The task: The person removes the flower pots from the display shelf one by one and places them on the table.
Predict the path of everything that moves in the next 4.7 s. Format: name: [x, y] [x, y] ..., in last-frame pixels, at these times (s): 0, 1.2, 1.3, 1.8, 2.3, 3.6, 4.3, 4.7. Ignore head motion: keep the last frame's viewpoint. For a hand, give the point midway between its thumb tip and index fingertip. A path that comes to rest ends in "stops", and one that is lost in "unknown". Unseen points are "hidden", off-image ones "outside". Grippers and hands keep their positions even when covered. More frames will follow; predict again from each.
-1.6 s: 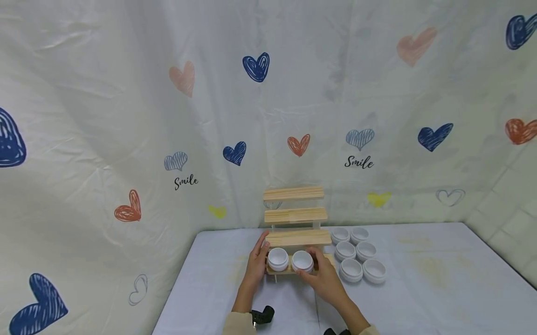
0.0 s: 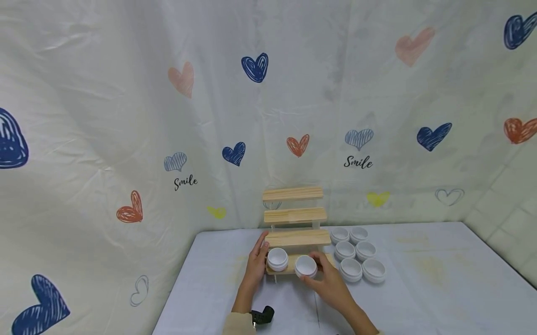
small white flower pot: [305, 267] [309, 271] [309, 271] [310, 274] [311, 276] [338, 265] [349, 273] [354, 282]
right hand: [311, 267] [315, 270] [315, 271] [315, 274] [316, 276] [343, 265] [354, 272] [359, 282]

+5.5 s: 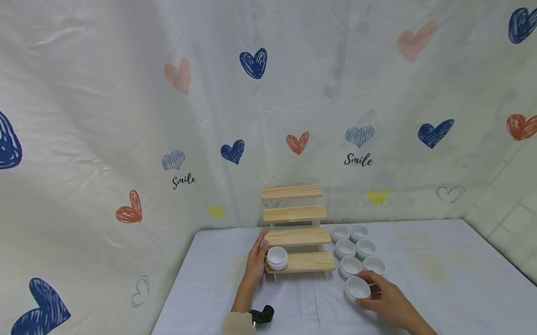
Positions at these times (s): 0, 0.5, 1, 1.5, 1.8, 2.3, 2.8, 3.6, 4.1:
right hand: [363, 290] [365, 290] [366, 291] [366, 291] [367, 290] [364, 278] [332, 264] [299, 253] [291, 254]

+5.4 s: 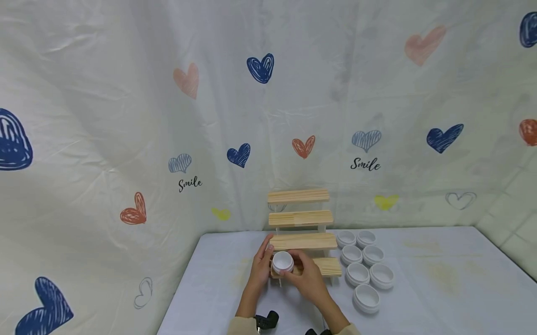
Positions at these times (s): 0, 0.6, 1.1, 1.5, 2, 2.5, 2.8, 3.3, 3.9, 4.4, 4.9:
small white flower pot: [283, 263] [281, 262] [282, 262] [284, 263] [288, 264] [292, 268] [292, 269] [295, 265] [298, 261] [305, 268] [323, 283]
right hand: [290, 263] [289, 262] [288, 262] [290, 262] [294, 265] [298, 269] [299, 270] [301, 265] [304, 261] [310, 268] [329, 284]

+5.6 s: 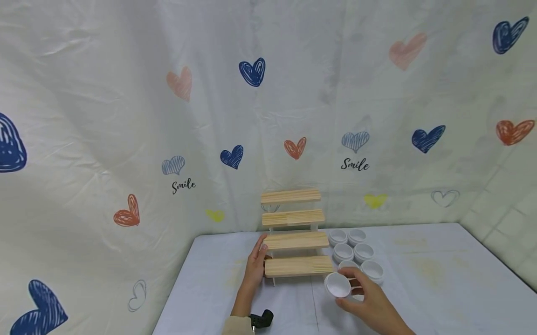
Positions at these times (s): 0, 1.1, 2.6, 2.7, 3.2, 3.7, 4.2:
small white flower pot: [337, 286] [371, 286] [384, 293] stops
right hand: [344, 288] [377, 286] [390, 292] stops

